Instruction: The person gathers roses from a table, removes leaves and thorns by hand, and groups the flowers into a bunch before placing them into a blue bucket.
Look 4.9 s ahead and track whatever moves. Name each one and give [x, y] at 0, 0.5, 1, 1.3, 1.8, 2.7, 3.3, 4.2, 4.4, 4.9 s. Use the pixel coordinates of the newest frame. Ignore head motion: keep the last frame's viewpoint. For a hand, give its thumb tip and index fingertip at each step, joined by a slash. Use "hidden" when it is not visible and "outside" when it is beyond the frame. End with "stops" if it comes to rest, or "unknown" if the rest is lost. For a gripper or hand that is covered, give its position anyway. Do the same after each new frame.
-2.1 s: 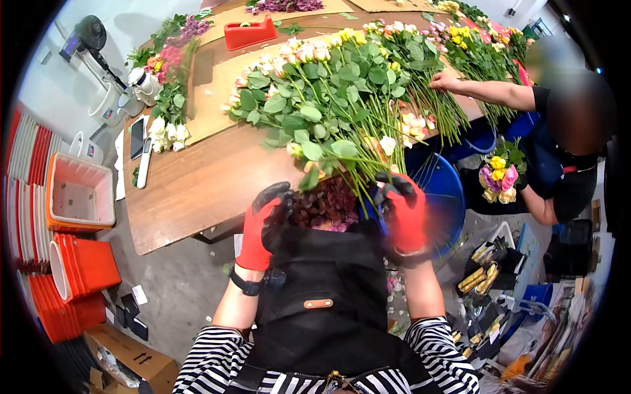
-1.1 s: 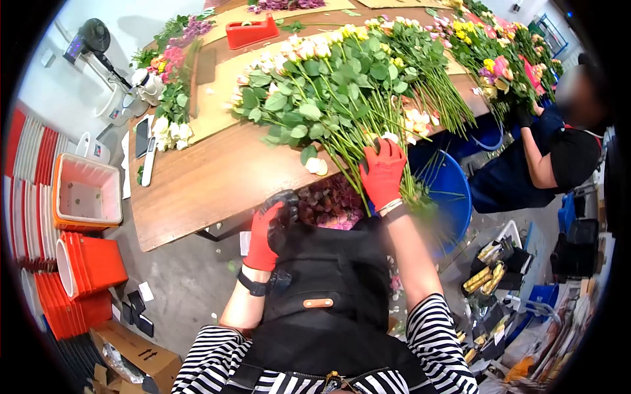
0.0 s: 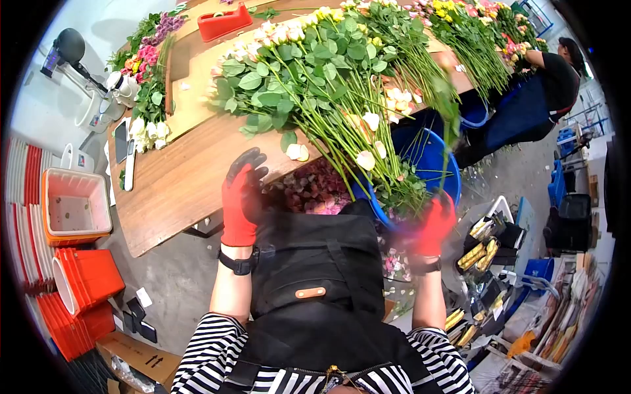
bunch of peach roses: hidden hidden hidden [335, 98] [288, 121] [303, 200] [299, 195] [299, 200] [298, 199] [252, 179]
pink rose with leafy stem: [447, 108] [413, 179] hidden hidden hidden hidden hidden hidden hidden hidden
left hand: [246, 165]/[254, 152] [262, 173]/[272, 160] [263, 184]/[271, 173] [269, 176]/[276, 163] [235, 139]/[247, 119] [303, 226]/[290, 195] [304, 210]/[285, 189] [292, 205]/[280, 188] [294, 206]/[277, 189] [222, 174]/[231, 164]
right hand: [434, 201]/[437, 193] [447, 201]/[457, 195] [367, 126]/[373, 116] [386, 139]/[396, 127] [381, 198]/[379, 190] [311, 214]/[320, 184] [333, 203]/[342, 175] [302, 210]/[316, 188] [308, 218]/[319, 195] [349, 133]/[358, 113]

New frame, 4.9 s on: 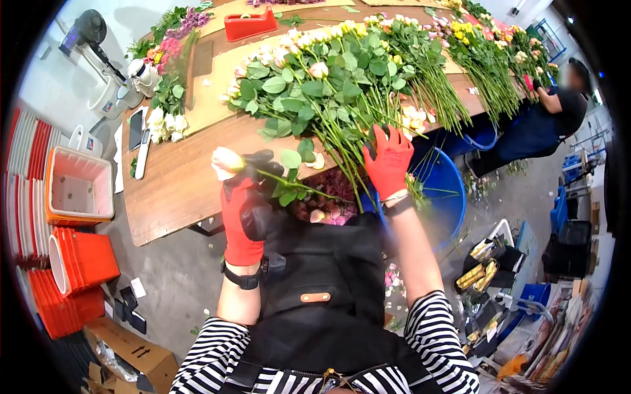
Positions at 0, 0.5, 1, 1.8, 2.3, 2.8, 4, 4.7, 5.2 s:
bunch of peach roses: [276, 179] [273, 188] [273, 192] [267, 184] [300, 195] [300, 198] [304, 196] [271, 188] [251, 179]
left hand: [247, 171]/[257, 163] [260, 165]/[265, 155] [255, 162]/[264, 152] [276, 200]/[265, 174] [301, 214]/[301, 190] [306, 205]/[299, 189] [301, 211]/[292, 183] [263, 198]/[263, 185] [241, 190]/[238, 176]
right hand: [367, 145]/[377, 127] [394, 136]/[405, 125] [369, 176]/[372, 155] [339, 218]/[353, 183] [333, 202]/[336, 174] [321, 212]/[340, 179] [344, 200]/[354, 160] [341, 176]/[353, 153] [362, 146]/[367, 133]

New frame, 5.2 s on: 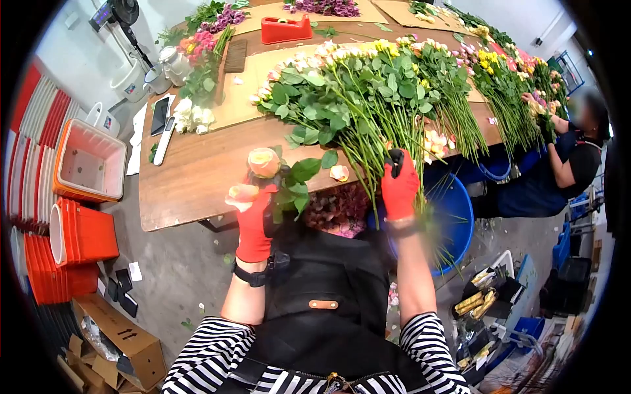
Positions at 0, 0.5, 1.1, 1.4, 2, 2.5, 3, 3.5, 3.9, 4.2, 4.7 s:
bunch of peach roses: [279, 182] [274, 197] [266, 188] [280, 187] [278, 193] [274, 195] [277, 194] [286, 194] [286, 189] [278, 186] [277, 175]
pale pink rose with leafy stem: hidden [311, 156] [471, 199] [427, 230] hidden hidden hidden hidden hidden hidden hidden
small pink rosebud stem: hidden hidden hidden hidden hidden hidden [348, 105] [457, 232] [459, 205] [454, 198] [454, 198]
left hand: [267, 191]/[266, 178] [261, 172]/[276, 160] [254, 173]/[250, 162] [263, 169]/[266, 167] [271, 169]/[275, 155] [265, 169]/[275, 158] [264, 167]/[275, 158] [275, 168]/[281, 155] [272, 159]/[277, 149] [257, 170]/[265, 159] [271, 156]/[275, 143]
right hand: [387, 165]/[394, 152] [376, 234]/[380, 221] [447, 262]/[453, 258] [454, 257]/[464, 253] [367, 183]/[383, 162] [363, 185]/[376, 175] [376, 176]/[382, 167] [433, 284]/[439, 282] [443, 235]/[457, 230] [388, 154]/[395, 140] [384, 225]/[382, 212]

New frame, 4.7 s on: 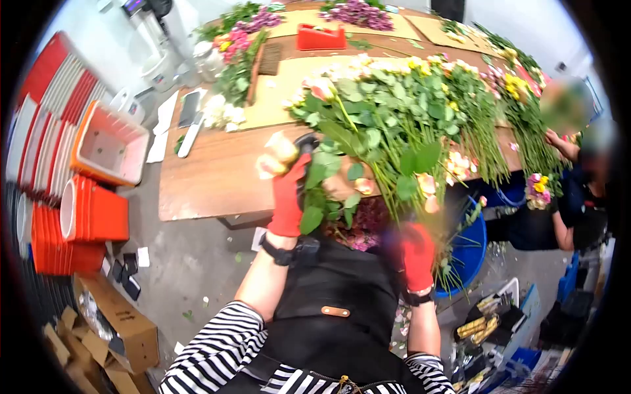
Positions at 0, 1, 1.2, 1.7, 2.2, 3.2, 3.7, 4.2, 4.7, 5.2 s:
bunch of peach roses: [308, 182] [348, 223] [354, 226] [353, 221] [350, 218] [320, 209] [312, 170] [325, 183] [352, 226] [355, 229]
left hand: [304, 163]/[308, 151] [347, 234]/[349, 210] [354, 235]/[358, 208] [361, 232]/[354, 208] [351, 234]/[348, 204] [313, 190]/[316, 181] [316, 160]/[309, 131] [326, 193]/[331, 178] [353, 228]/[354, 207] [360, 227]/[359, 212]
right hand: [403, 241]/[403, 228] [384, 213]/[396, 195] [403, 211]/[403, 203] [382, 220]/[401, 203] [394, 219]/[409, 190] [411, 176]/[419, 168] [381, 256]/[389, 243] [389, 245]/[402, 226] [385, 218]/[404, 202] [385, 218]/[409, 202]

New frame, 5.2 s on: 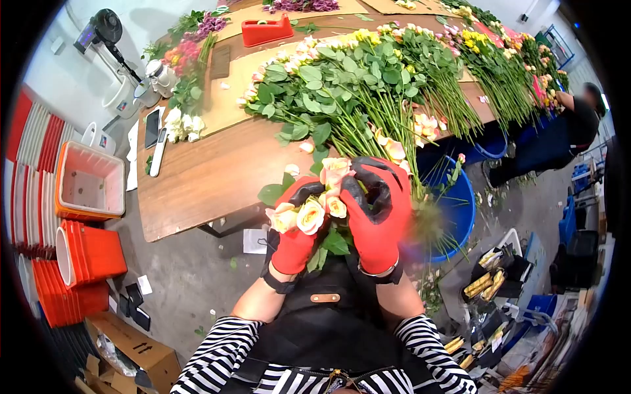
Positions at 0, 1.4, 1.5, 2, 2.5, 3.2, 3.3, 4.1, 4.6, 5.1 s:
bunch of peach roses: [315, 207] [300, 194] [295, 196] [295, 207] [282, 194] [284, 191] [280, 189] [280, 188] [274, 164] [301, 191]
left hand: [324, 205]/[320, 189] [298, 196]/[298, 183] [297, 195]/[286, 180] [296, 199]/[294, 187] [273, 189]/[278, 174] [268, 174]/[283, 164] [260, 173]/[277, 163] [262, 165]/[270, 152] [265, 171]/[259, 145] [313, 191]/[300, 165]
right hand: [342, 190]/[362, 168] [373, 170]/[382, 143] [362, 177]/[371, 149] [320, 187]/[339, 164] [359, 173]/[371, 152] [373, 124]/[382, 109] [375, 114]/[382, 102] [398, 136]/[402, 125] [357, 227]/[359, 212] [345, 213]/[358, 173]

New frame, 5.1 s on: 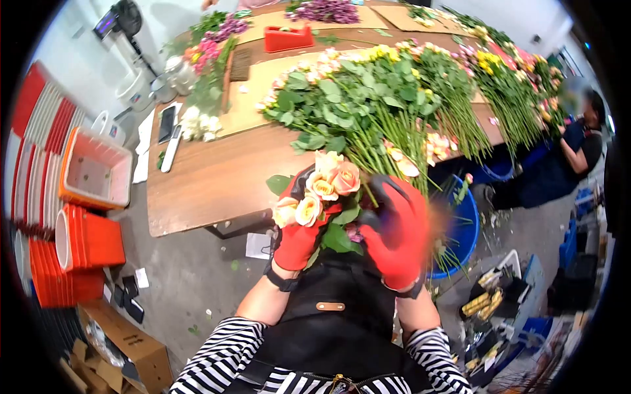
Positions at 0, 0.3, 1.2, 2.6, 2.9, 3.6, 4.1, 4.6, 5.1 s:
bunch of peach roses: [321, 200] [330, 203] [336, 204] [310, 197] [285, 200] [459, 78] [439, 73] hidden hidden
long-stemmed peach rose: hidden hidden hidden hidden hidden hidden hidden [372, 97] [332, 152]
left hand: [333, 201]/[322, 175] [338, 216]/[321, 184] [347, 211]/[346, 188] [305, 204]/[299, 183] [261, 191]/[253, 166] [303, 158]/[321, 148] [294, 195]/[301, 183] [290, 199]/[300, 187] [317, 150]/[319, 127]
right hand: [363, 224]/[380, 187] [358, 208]/[373, 178] [373, 206]/[386, 185] [334, 242]/[362, 171] [340, 256]/[347, 212] [474, 150]/[483, 138] [410, 143]/[414, 130] [383, 158]/[389, 146] [374, 230]/[376, 216]

